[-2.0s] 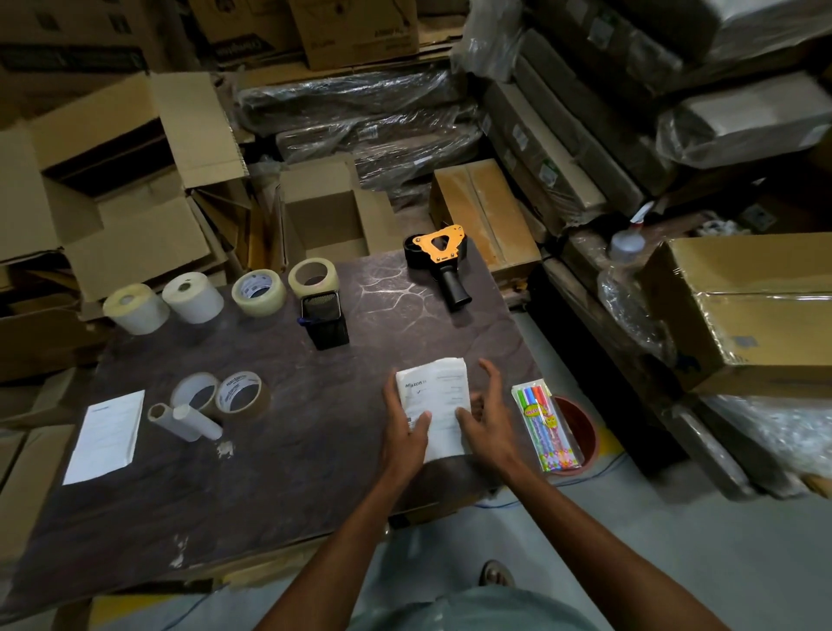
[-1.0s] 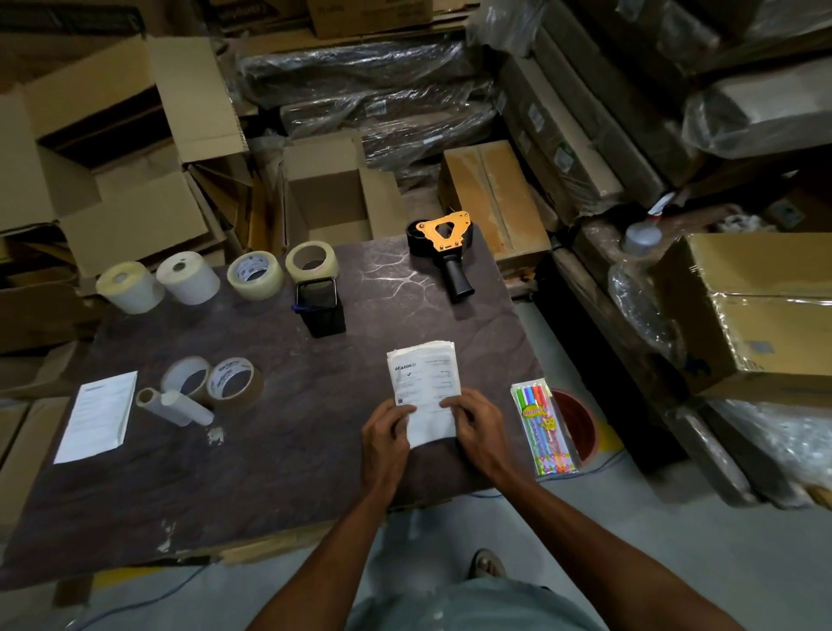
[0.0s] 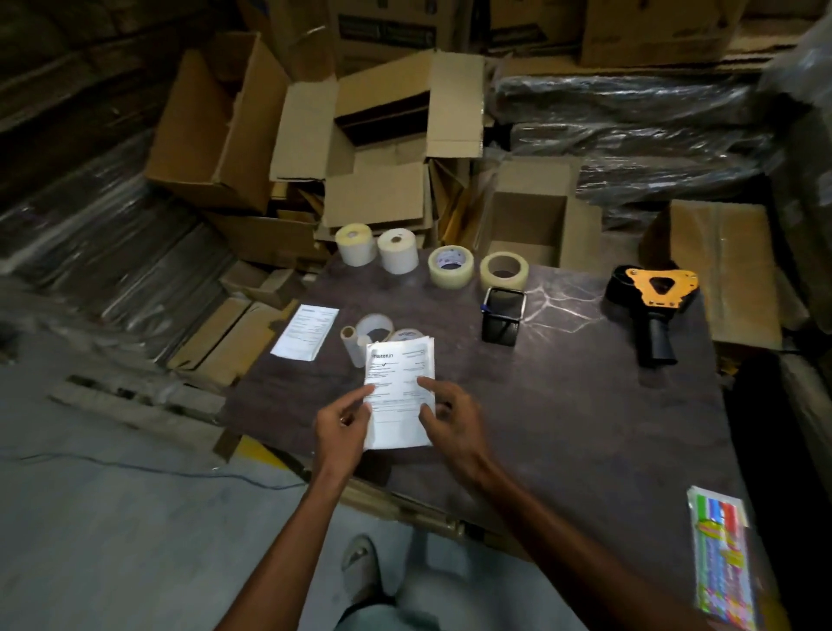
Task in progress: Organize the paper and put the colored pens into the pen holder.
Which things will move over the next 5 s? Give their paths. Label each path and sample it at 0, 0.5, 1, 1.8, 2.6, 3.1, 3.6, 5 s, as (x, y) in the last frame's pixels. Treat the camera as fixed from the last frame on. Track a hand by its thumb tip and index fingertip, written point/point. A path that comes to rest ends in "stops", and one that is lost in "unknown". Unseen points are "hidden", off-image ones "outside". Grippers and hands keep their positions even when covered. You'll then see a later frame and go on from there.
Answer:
stack of printed white papers: (398, 392) (297, 332) (307, 330) stops
pen package with yellow header: (722, 559) (722, 559) (722, 559) (722, 559) (722, 559) (723, 531) (668, 499) (569, 426)
left hand: (366, 408)/(371, 390) (261, 330)/(268, 319) (278, 327)/(286, 321) (275, 323)/(284, 315) (416, 424)/(425, 423) (582, 477)/(578, 471) (590, 482)/(595, 457) (572, 437)/(582, 419)
right hand: (421, 408)/(420, 384) (300, 340)/(306, 322) (302, 333)/(315, 319) (297, 331)/(317, 312) (464, 460)/(480, 441) (673, 540)/(701, 521) (646, 516)/(693, 494) (579, 472)/(593, 457)

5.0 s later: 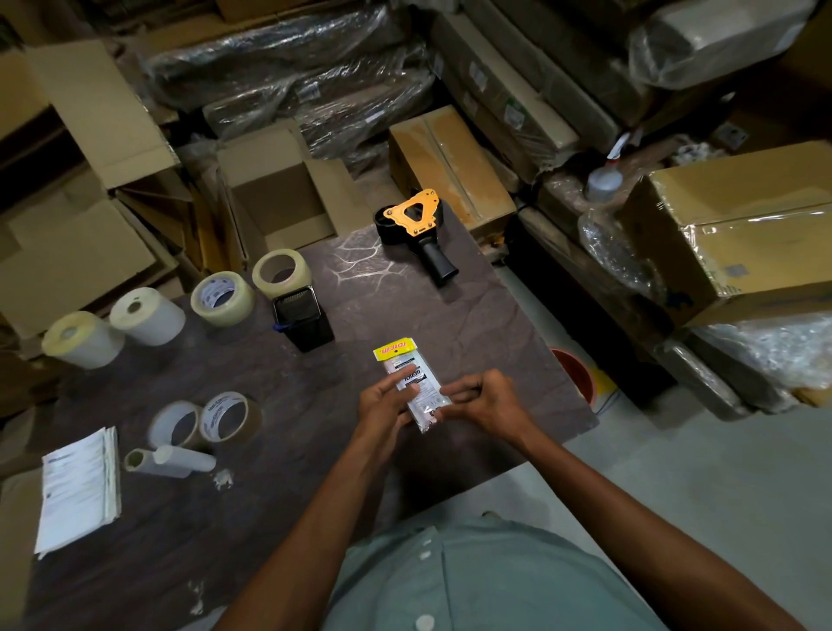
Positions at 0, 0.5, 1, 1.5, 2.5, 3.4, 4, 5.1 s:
pen package with yellow header: (413, 383) (386, 379) (374, 386) (374, 353) (350, 356) (349, 389) (301, 397) (276, 435)
bunch of colored pens: hidden hidden hidden hidden (410, 390) (408, 434) (400, 440) (293, 276)
left hand: (419, 393)/(418, 372) (397, 385)/(393, 364) (381, 386)/(376, 359) (389, 367)/(391, 336) (357, 350)/(351, 327) (354, 382)/(341, 358) (301, 392)/(288, 377) (303, 437)/(302, 414)
right hand: (440, 420)/(443, 398) (423, 402)/(423, 395) (425, 417)/(413, 414) (422, 381)/(400, 387) (406, 382)/(394, 384) (382, 443)/(382, 443) (380, 453)/(389, 456) (259, 280)/(264, 280)

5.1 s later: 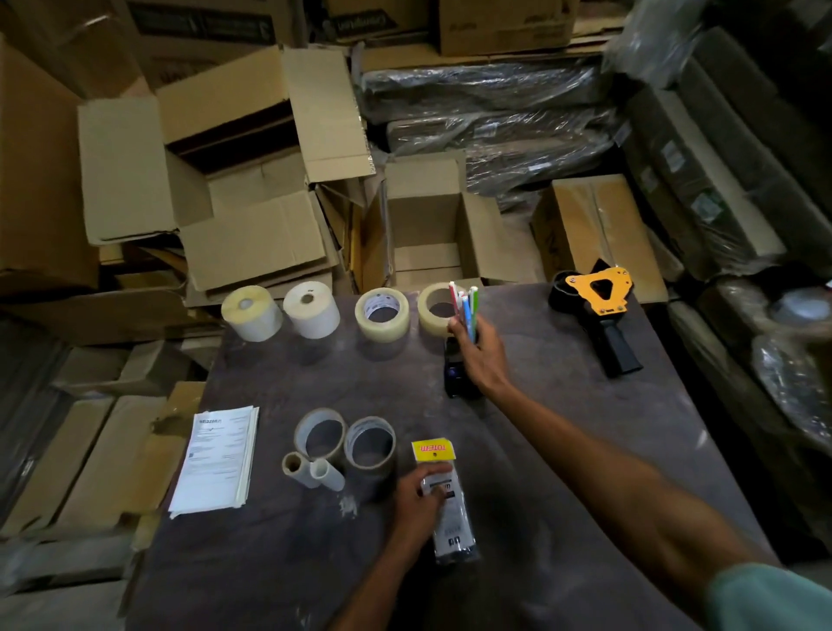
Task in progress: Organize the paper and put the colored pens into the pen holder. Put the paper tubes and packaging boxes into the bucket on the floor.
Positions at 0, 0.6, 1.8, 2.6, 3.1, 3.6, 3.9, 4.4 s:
pen package with yellow header: (445, 500) (439, 494) (426, 494) (460, 493) (685, 493) outside (778, 523) (689, 531)
bunch of colored pens: (465, 319) (459, 349) stops
pair of narrow white paper tubes: (313, 471) (313, 471) (313, 471) (374, 490) (631, 487) (781, 473) (715, 493) (651, 507)
left hand: (442, 495)/(452, 472) (436, 504)/(452, 475) (349, 490)/(278, 483) (399, 488)/(371, 473) (677, 486)/(645, 472) outside/(803, 464) (767, 497)/(732, 481) (694, 513)/(659, 495)
right hand: (455, 322)/(454, 321) (472, 339)/(481, 324) (439, 492)/(442, 471) (478, 495)/(478, 469) (708, 508)/(703, 488) outside (804, 534)/(795, 517) (705, 536)/(700, 525)

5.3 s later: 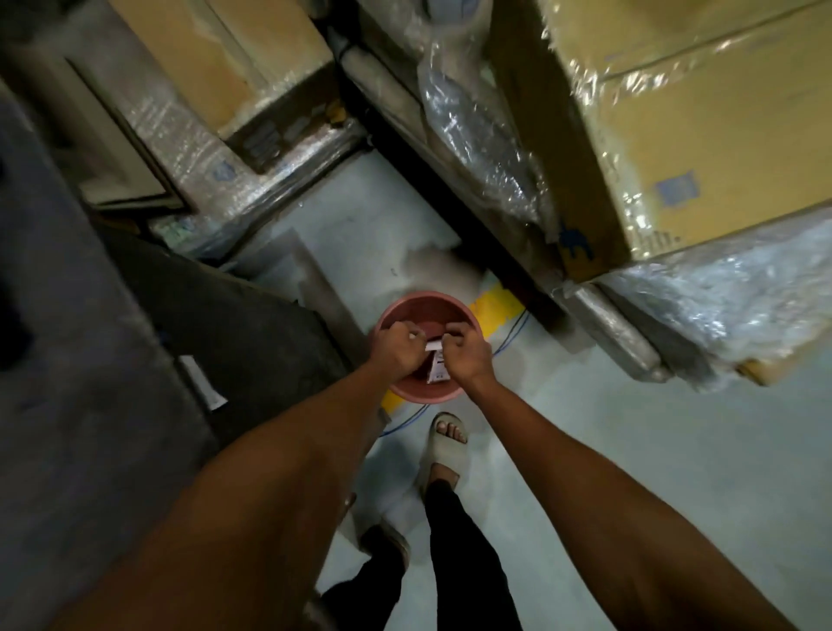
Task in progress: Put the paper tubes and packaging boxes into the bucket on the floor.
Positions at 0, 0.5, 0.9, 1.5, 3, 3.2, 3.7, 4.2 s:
empty tape core, plain inside: outside outside outside outside outside outside (368, 347) (411, 342)
empty tape core, printed inside: outside outside outside outside outside (235, 465) (462, 360) (459, 353)
left hand: (420, 334)/(423, 336) (217, 339)/(239, 324) outside outside outside (60, 595)/outside (406, 383)/(349, 325) (437, 351)/(393, 338)
right hand: (451, 337)/(448, 327) (309, 346)/(298, 319) outside outside outside/(1, 563) (196, 535)/(264, 409) (426, 395)/(471, 333) (442, 373)/(469, 339)

